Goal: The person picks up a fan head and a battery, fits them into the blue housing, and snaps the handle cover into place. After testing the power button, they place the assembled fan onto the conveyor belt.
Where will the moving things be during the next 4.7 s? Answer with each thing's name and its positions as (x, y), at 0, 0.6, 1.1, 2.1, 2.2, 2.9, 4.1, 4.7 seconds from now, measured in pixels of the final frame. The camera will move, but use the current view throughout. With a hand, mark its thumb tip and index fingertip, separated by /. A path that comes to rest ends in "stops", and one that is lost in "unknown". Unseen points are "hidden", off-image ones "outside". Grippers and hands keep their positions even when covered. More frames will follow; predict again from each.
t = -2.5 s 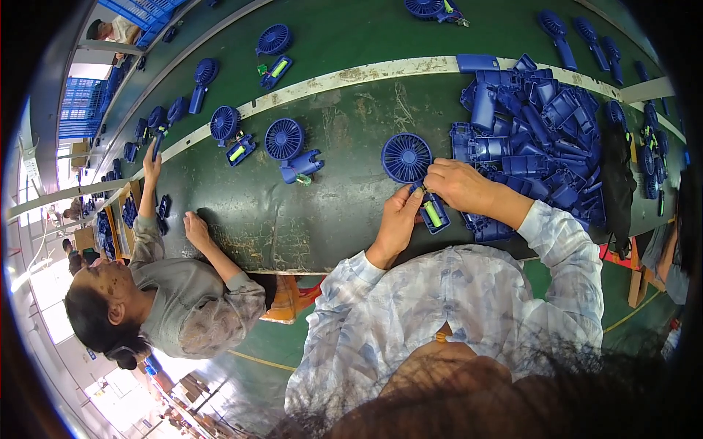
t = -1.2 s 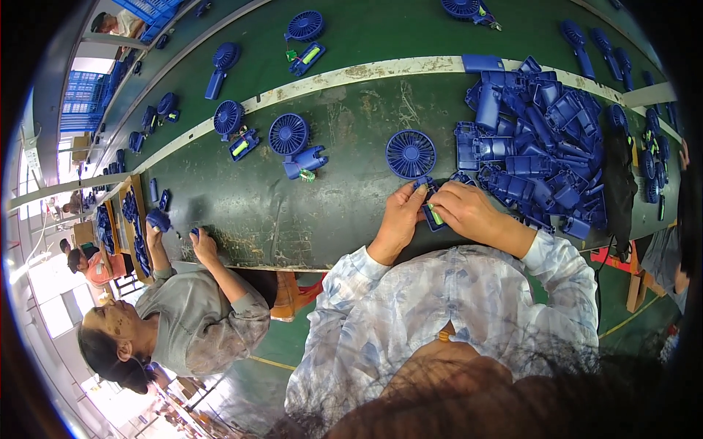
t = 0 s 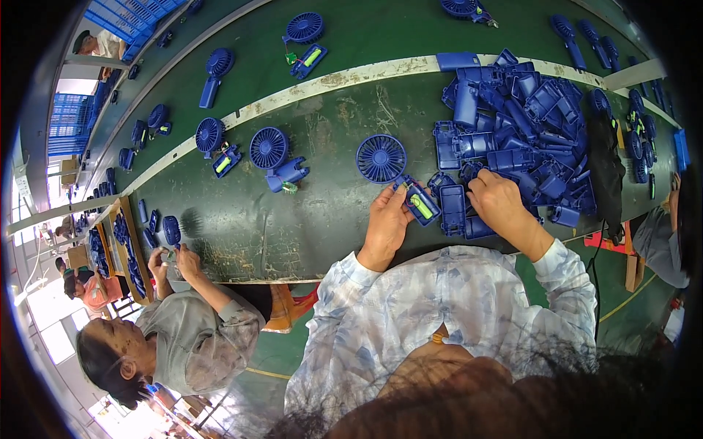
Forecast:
blue handheld fan: (395, 176) (383, 173) (377, 171) (374, 169) (374, 169) (375, 168) (373, 168) (369, 169)
blue handle cover: (453, 207) (453, 207) (429, 198) (429, 185) (429, 185) (417, 186) (400, 182) (398, 184)
left hand: (402, 186)/(411, 180) (388, 181)/(397, 176) (384, 178)/(392, 172) (379, 177)/(388, 169) (380, 177)/(388, 170) (381, 177)/(385, 170) (391, 182)/(395, 167) (389, 182)/(392, 170)
right hand: (472, 194)/(475, 190) (446, 218)/(454, 208) (437, 217)/(442, 194) (441, 206)/(439, 180) (441, 206)/(439, 180) (431, 209)/(421, 178) (414, 209)/(402, 180) (413, 206)/(411, 173)

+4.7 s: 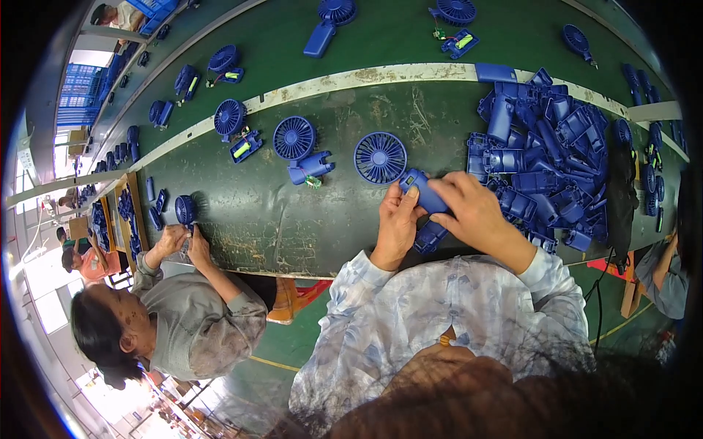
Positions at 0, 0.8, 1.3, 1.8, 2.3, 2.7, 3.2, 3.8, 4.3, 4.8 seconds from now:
blue handheld fan: (397, 172) (413, 176) (410, 169) (417, 168) (419, 173) (417, 179) (426, 184) stops
blue handle cover: (424, 191) (431, 203) (435, 191) (439, 193) (431, 206) (422, 211) (428, 217) (422, 218) (424, 219) (428, 223)
left hand: (415, 187)/(419, 175) (422, 204)/(429, 178) (422, 190)/(424, 177) (434, 196)/(437, 183) (434, 204)/(436, 183) (424, 202)/(437, 190) (417, 204)/(440, 206) (393, 184)/(435, 209) (396, 183)/(437, 206) (400, 186)/(437, 209)
right hand: (437, 214)/(440, 182) (433, 220)/(450, 202) (444, 213)/(446, 179) (453, 214)/(450, 189) (432, 155)/(437, 129) (416, 168)/(421, 135) (428, 177)/(430, 137) (428, 168)/(428, 144) (430, 185)/(433, 140) (427, 169)/(428, 140)

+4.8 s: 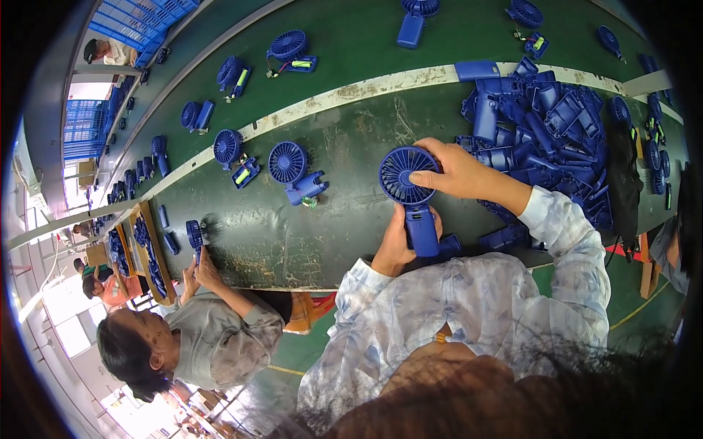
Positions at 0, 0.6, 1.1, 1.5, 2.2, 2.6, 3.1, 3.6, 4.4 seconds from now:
blue handheld fan: (414, 196) (409, 181) (410, 178) (407, 179) (408, 179) (408, 179) (407, 177) stops
blue handle cover: (422, 232) (426, 207) (457, 186) (449, 171) (452, 172) (453, 170) (451, 170) (462, 180) (431, 194)
left hand: (391, 199)/(431, 217) (403, 190)/(429, 185) (402, 187)/(426, 181) (410, 187)/(426, 182) (410, 188)/(422, 184) (409, 189)/(422, 183) (410, 188)/(423, 183) (397, 185)/(425, 178) (413, 192)/(431, 173)
right hand: (412, 181)/(413, 150) (427, 220)/(423, 176) (461, 204)/(457, 169) (446, 196)/(442, 185) (445, 200)/(433, 187) (442, 205)/(431, 190) (447, 205)/(441, 194) (477, 203)/(478, 170) (441, 220)/(437, 186)

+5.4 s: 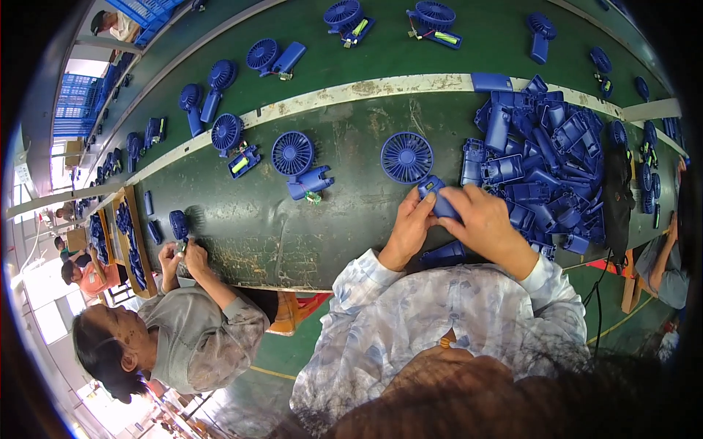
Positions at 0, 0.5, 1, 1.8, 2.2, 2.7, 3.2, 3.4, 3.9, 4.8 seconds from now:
blue handheld fan: (418, 176) (432, 179) (454, 171) (394, 21) (373, 9) (435, 15) stops
blue handle cover: (438, 198) (444, 211) (455, 204) (410, 46) (381, 20) (447, 36) stops
blue handheld fan: (348, 21) (348, 21) (348, 21) (348, 21) (348, 21) outside (586, 48) (523, 140) (461, 175) (430, 184)
blue handheld fan: (274, 57) (274, 57) (274, 57) (274, 57) (274, 57) (274, 57) (360, 31) (359, 30) (318, 114) (317, 186)
left hand: (432, 194)/(440, 187) (426, 209)/(436, 190) (448, 219)/(441, 179) (413, 157)/(399, 136) (427, 166)/(426, 151) (334, 80)/(325, 68) (338, 62)/(331, 51) (343, 62)/(338, 55) (306, 132)/(303, 133) (416, 177)/(392, 157)
right hand: (446, 222)/(452, 194) (437, 222)/(451, 211) (446, 203)/(444, 193) (381, 79)/(383, 67) (370, 55)/(375, 34) (406, 36)/(406, 33) (425, 24)/(423, 32) (411, 117)/(419, 123) (413, 137)/(417, 123) (418, 147)/(413, 116)

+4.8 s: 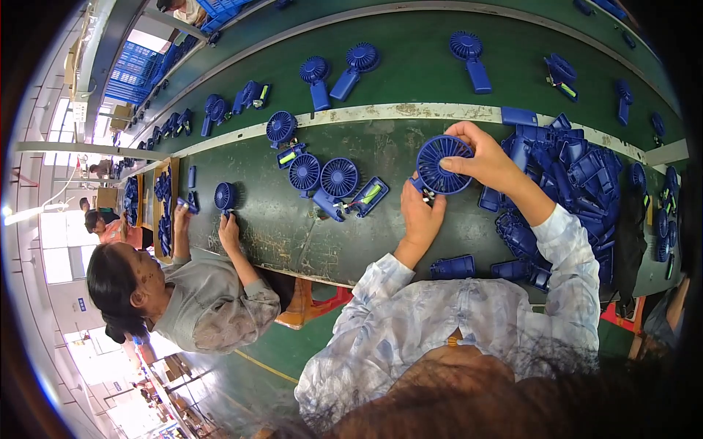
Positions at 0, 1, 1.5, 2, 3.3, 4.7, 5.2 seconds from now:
blue handheld fan: (439, 175) (478, 194) (474, 200) (451, 193) (458, 191) stops
left hand: (442, 196)/(422, 174) (465, 227)/(466, 218) (454, 218)/(459, 220) (436, 203)/(447, 204) (442, 204)/(449, 208) (442, 207)/(450, 210) (452, 210)/(459, 211)
right hand: (443, 163)/(444, 137) (472, 184)/(467, 157) (465, 189)/(461, 161) (462, 208)/(456, 197) (463, 210)/(458, 204) (463, 226)/(463, 222) (468, 215)/(467, 211)

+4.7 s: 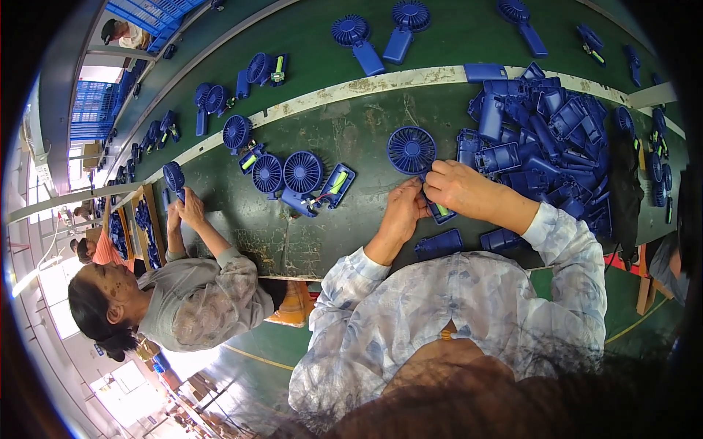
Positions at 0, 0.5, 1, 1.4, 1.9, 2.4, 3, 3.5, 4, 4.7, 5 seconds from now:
blue handheld fan: (421, 170) (421, 171) (420, 171) (420, 171) (422, 171) (422, 169) (416, 168) (402, 159) stops
blue handle cover: (491, 117) (491, 117) (491, 117) (491, 117) (491, 117) (493, 115) (466, 166) (464, 250) (449, 176) (413, 176) (413, 176)
left hand: (416, 181)/(425, 183) (428, 183)/(435, 183) (424, 182)/(432, 183) (421, 185)/(430, 186) (427, 185)/(434, 184) (427, 180)/(434, 178) (427, 175)/(432, 173) (410, 169)/(414, 165) (411, 171)/(419, 165) (419, 180)/(422, 163) (422, 174)/(426, 166)
right hand: (441, 198)/(440, 194) (444, 186)/(443, 182) (441, 184)/(441, 181) (433, 216)/(433, 208) (437, 204)/(437, 198) (499, 158)/(496, 151) (492, 173)/(483, 161) (481, 263)/(465, 246) (471, 201)/(457, 164) (442, 197)/(430, 167) (443, 199)/(431, 169)

